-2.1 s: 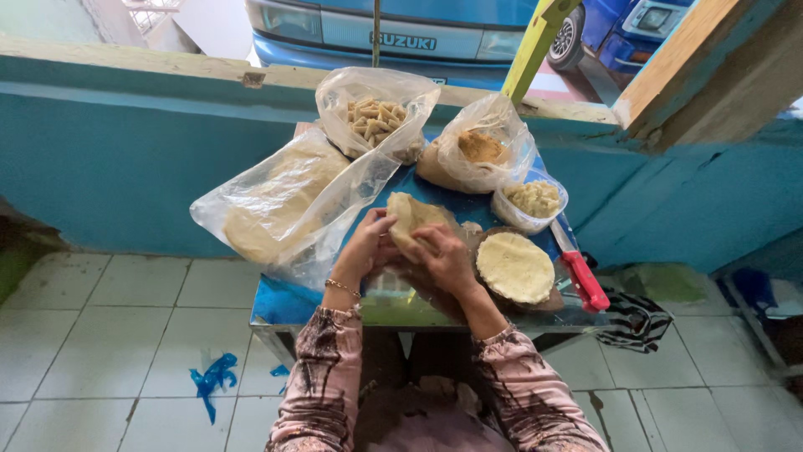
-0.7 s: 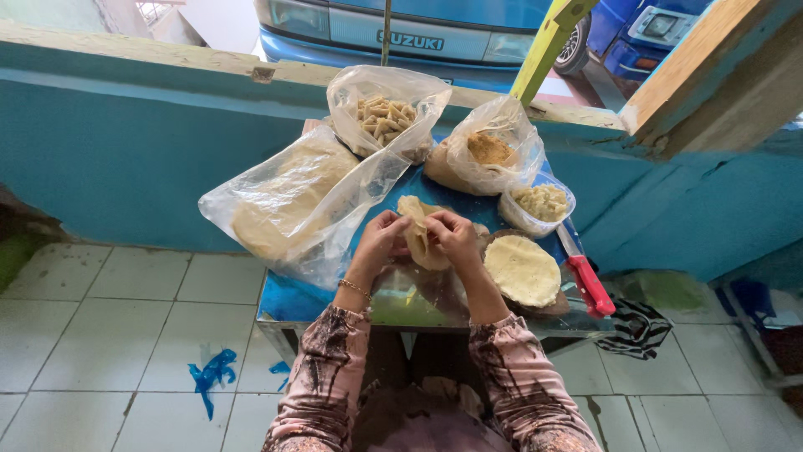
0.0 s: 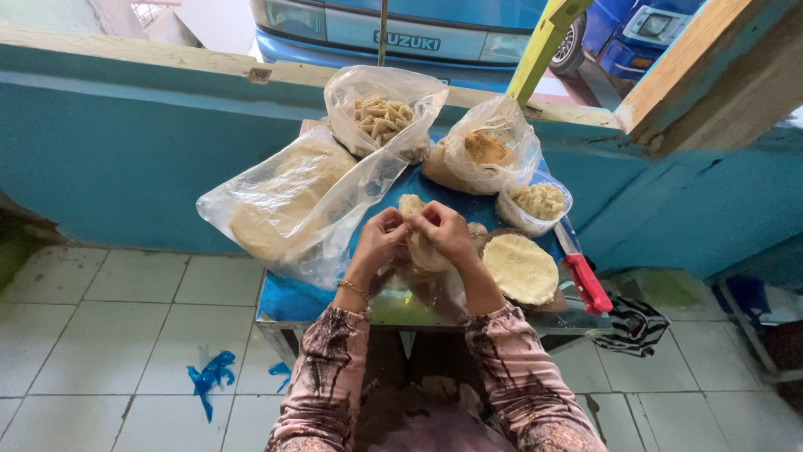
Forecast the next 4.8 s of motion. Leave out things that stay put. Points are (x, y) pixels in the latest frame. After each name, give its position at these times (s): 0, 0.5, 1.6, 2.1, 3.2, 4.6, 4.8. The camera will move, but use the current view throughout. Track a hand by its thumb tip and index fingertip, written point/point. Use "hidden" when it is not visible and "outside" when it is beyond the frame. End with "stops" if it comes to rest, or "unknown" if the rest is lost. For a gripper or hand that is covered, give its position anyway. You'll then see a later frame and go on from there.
thin round pastry wrapper: (420, 232) (427, 233) (435, 240) (455, 236) (513, 286) (512, 268) (520, 267)
thin round pastry wrapper: hidden hidden hidden (415, 215) (413, 236) stops
stack of round pastry wrappers: (419, 239) (417, 233) (419, 228) (414, 218) (413, 238) stops
left hand: (412, 222)/(408, 225) (416, 219)/(403, 211) (418, 233)/(412, 213) (400, 218)/(391, 200) (495, 257)/(497, 254) (408, 263)/(412, 251) (396, 255)/(395, 237)
right hand: (411, 217)/(420, 221) (427, 214)/(436, 205) (434, 194)/(436, 197) (473, 213)/(486, 214) (527, 250)/(523, 253) (531, 291)/(527, 279) (465, 270)/(464, 260)

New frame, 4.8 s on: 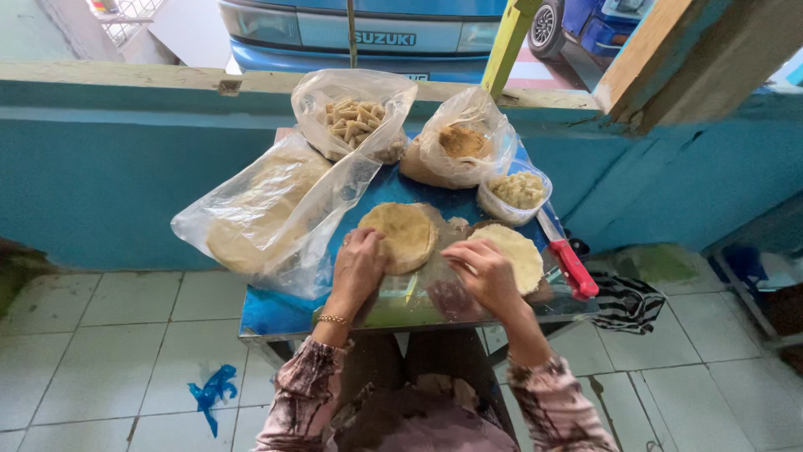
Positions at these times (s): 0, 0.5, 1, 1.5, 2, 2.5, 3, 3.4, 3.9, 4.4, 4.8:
thin round pastry wrapper: (399, 235) (398, 229) (396, 227) (396, 225) (394, 226) (396, 233) (395, 226) (397, 232) (408, 224) (407, 232) (426, 220)
left hand: (383, 255)/(381, 237) (367, 241)/(355, 225) (378, 245)/(365, 228) (374, 238)/(369, 229) (383, 235)/(381, 231) (379, 228)/(373, 228) (389, 236)/(388, 227) (377, 233)/(371, 231) (410, 212)/(409, 207) (379, 214)/(381, 206) (370, 213)/(374, 210)
right hand: (451, 264)/(449, 254) (403, 255)/(403, 245) (382, 244)/(389, 238) (386, 235)/(390, 230) (384, 238)/(396, 233) (402, 216)/(401, 219) (377, 231)/(398, 224) (408, 212)/(416, 206) (410, 202)/(425, 203) (427, 203)/(436, 203) (448, 196)/(455, 196)

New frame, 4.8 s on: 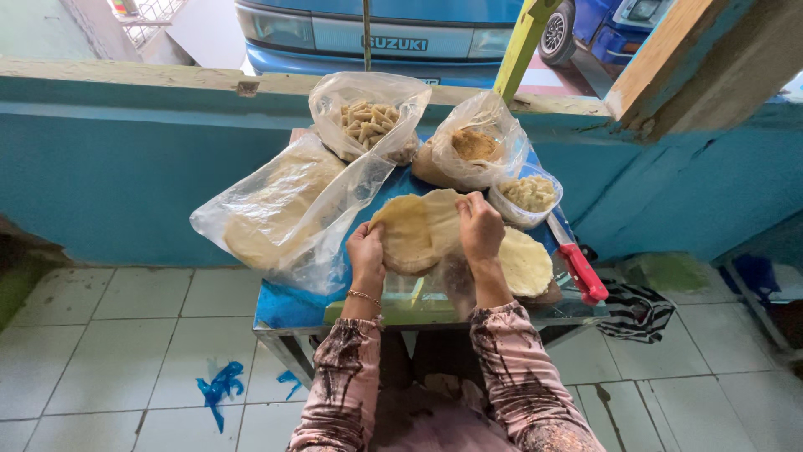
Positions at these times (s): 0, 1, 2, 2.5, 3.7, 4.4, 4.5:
thin round pastry wrapper: (435, 222) (508, 252) (512, 257) (517, 263) stops
left hand: (381, 214)/(385, 211) (382, 216)/(384, 213) (381, 217)/(385, 215) (382, 245)/(385, 241) (389, 246)/(388, 246) (395, 247)/(397, 236) (398, 243)/(399, 237)
right hand: (458, 198)/(465, 199) (505, 240)/(517, 234) (496, 288)/(501, 278) (401, 256)/(406, 246) (400, 233)/(403, 233) (413, 214)/(414, 216) (415, 215)/(415, 218)

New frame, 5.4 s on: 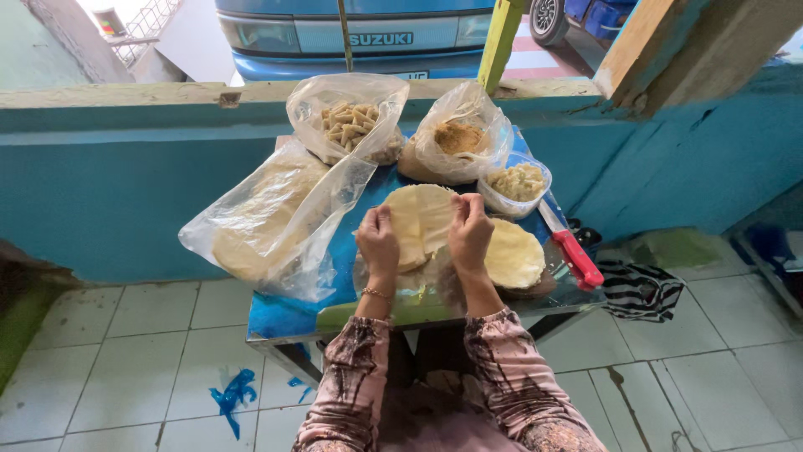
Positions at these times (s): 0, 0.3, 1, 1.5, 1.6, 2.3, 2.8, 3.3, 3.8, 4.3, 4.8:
thin round pastry wrapper: (427, 218) (452, 221) (476, 228) (552, 228) (594, 248) (591, 321) (566, 311) (468, 240) (442, 228) (467, 250) (445, 249)
thin round pastry wrapper: hidden (398, 232) (464, 203) (535, 234) (556, 240) (518, 250) (518, 253) (505, 245) stops
left hand: (383, 204)/(387, 210) (358, 204)/(364, 218) (458, 179)/(452, 188) (530, 202)/(520, 207) (541, 209)/(526, 216) (484, 230)/(482, 218) (493, 258)/(494, 234) (449, 226)/(457, 231) (421, 220)/(417, 199) (413, 216)/(418, 211) (424, 230)/(448, 227)
right hand: (455, 195)/(460, 201) (481, 192)/(485, 198) (499, 189)/(504, 196) (583, 206)/(578, 209) (625, 225)/(622, 228) (626, 295)/(622, 298) (595, 281)/(591, 284) (484, 207)/(479, 207) (477, 211)/(471, 212) (491, 210)/(486, 212) (474, 232)/(473, 225)

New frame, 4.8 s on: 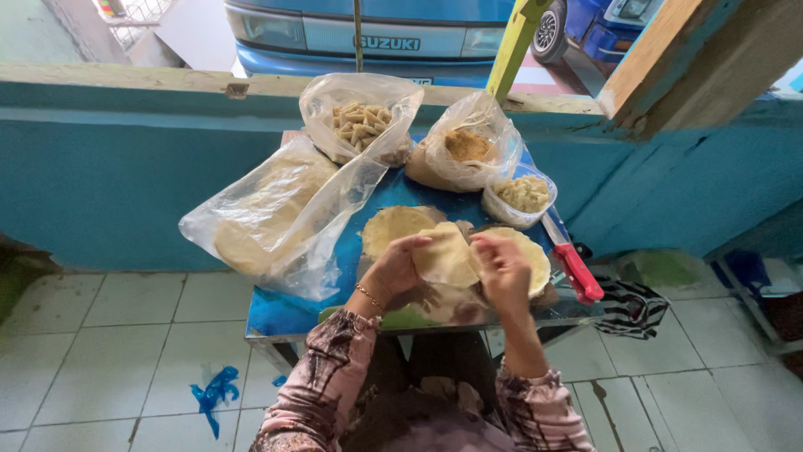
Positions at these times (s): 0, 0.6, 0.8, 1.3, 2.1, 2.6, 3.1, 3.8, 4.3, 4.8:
thin round pastry wrapper: (447, 256) (479, 291) (497, 291) (471, 316) (497, 304) (511, 260) stops
left hand: (427, 236)/(450, 234) (446, 275)/(456, 263) (456, 270)/(453, 272) (465, 276)/(465, 283) (476, 284)/(471, 274) (484, 237)/(483, 220) (481, 245)/(484, 227) (408, 257)/(413, 247) (372, 237)/(365, 228) (389, 237)/(384, 235)
right hand: (478, 241)/(477, 234) (501, 275)/(498, 268) (519, 278)/(517, 270) (464, 288)/(462, 268) (507, 275)/(506, 274) (515, 230)/(521, 230) (514, 237)/(522, 232) (495, 244)/(498, 240) (395, 259)/(399, 253) (400, 251)/(400, 243)

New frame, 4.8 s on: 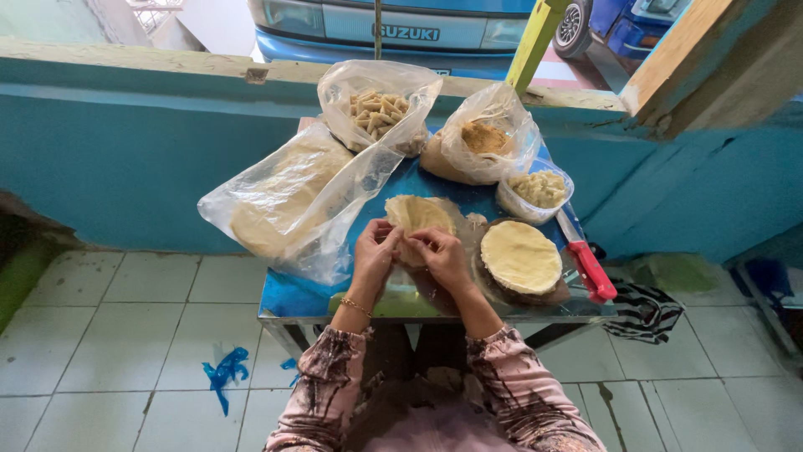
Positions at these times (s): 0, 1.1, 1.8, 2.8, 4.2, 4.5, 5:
thin round pastry wrapper: (417, 223) (410, 222) (411, 216) (482, 182) (438, 261) (430, 267) (429, 271)
left hand: (400, 227)/(396, 225) (405, 230)/(379, 211) (401, 229)/(381, 200) (409, 225)/(407, 210) (420, 270)/(437, 262) (410, 288)/(412, 287) (415, 298)/(418, 294)
right hand: (411, 242)/(411, 234) (425, 222)/(432, 223) (427, 188)/(431, 189) (477, 174)/(477, 173) (428, 286)/(432, 281) (425, 294)/(425, 288) (423, 306)/(431, 296)

